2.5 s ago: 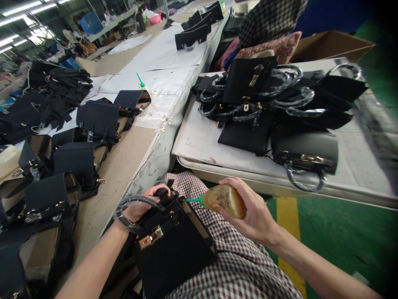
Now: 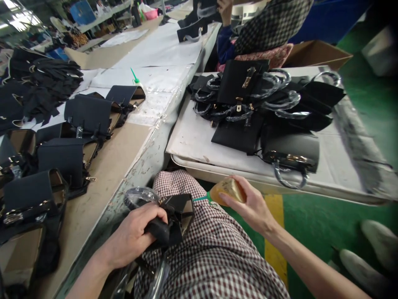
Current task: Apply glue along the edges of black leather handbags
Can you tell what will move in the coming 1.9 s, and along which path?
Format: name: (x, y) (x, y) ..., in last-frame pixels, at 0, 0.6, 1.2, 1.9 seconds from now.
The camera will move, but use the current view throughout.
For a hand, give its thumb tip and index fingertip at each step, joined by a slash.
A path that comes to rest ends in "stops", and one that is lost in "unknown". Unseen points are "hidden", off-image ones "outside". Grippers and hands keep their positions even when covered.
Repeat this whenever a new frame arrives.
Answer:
glue squeeze bottle with green nozzle: (226, 192) (214, 190) (217, 196) (222, 205)
black leather handbag with gold clasp: (169, 223) (165, 223) (161, 230) (159, 238)
left hand: (156, 228)/(164, 227) (156, 232)/(163, 234) (156, 245)/(165, 247) (152, 261)/(168, 261)
right hand: (222, 193)/(226, 181) (210, 192)/(212, 183) (214, 195)/(217, 189) (217, 200)/(220, 201)

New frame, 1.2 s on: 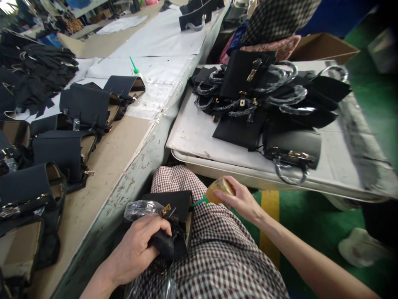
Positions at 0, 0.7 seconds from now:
glue squeeze bottle with green nozzle: (219, 191) (223, 200)
left hand: (158, 238)/(167, 241) (154, 254)/(170, 254)
right hand: (216, 190)/(218, 184) (219, 195)/(221, 196)

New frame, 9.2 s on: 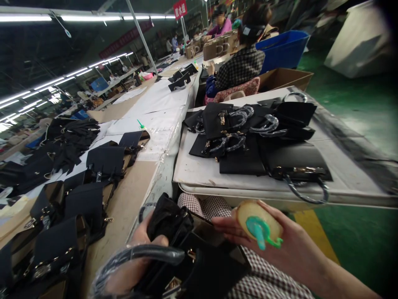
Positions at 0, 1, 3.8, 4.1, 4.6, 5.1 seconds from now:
glue squeeze bottle with green nozzle: (258, 224) (223, 206) (208, 215) (211, 213) (228, 206) (215, 199)
black leather handbag with gold clasp: (196, 262) (202, 250) hidden hidden (172, 251) (176, 249)
left hand: (168, 231)/(166, 214) (201, 257)/(203, 217) unknown
right hand: (253, 203)/(231, 217) (217, 187)/(208, 196) (206, 220)/(208, 197) (209, 217)/(212, 195) (226, 208)/(226, 192) (212, 205)/(212, 188)

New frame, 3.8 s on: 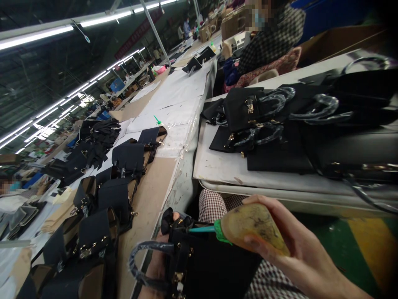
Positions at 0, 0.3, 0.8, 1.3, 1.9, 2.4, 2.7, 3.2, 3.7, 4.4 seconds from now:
glue squeeze bottle with green nozzle: (250, 228) (253, 225) (273, 217) (252, 205) (264, 219) (273, 234) (271, 229) (275, 207) (252, 198) (259, 209)
black leather handbag with gold clasp: hidden hidden (201, 258) (205, 256) (207, 260) (209, 260) (210, 256) (210, 237) (208, 238) (207, 244)
right hand: (247, 235)/(248, 205) (250, 230)/(253, 203) (270, 219)/(268, 197) (248, 212)/(247, 191) (256, 225)/(254, 206) (267, 240)/(263, 223) (263, 229)/(267, 225) (273, 207)/(273, 197) (247, 200)/(249, 191) (253, 205)/(258, 204)

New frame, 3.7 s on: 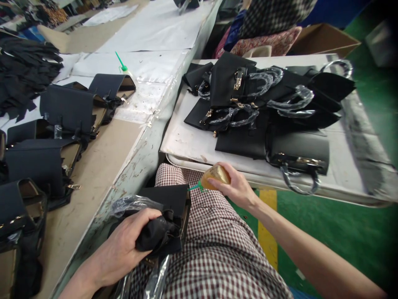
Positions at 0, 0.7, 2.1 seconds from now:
glue squeeze bottle with green nozzle: (215, 177) (218, 188) (234, 225)
left hand: (154, 237)/(160, 224) (154, 249)/(169, 239) (159, 249)/(167, 237)
right hand: (209, 179)/(213, 170) (214, 185)/(218, 183) (231, 218)/(227, 215)

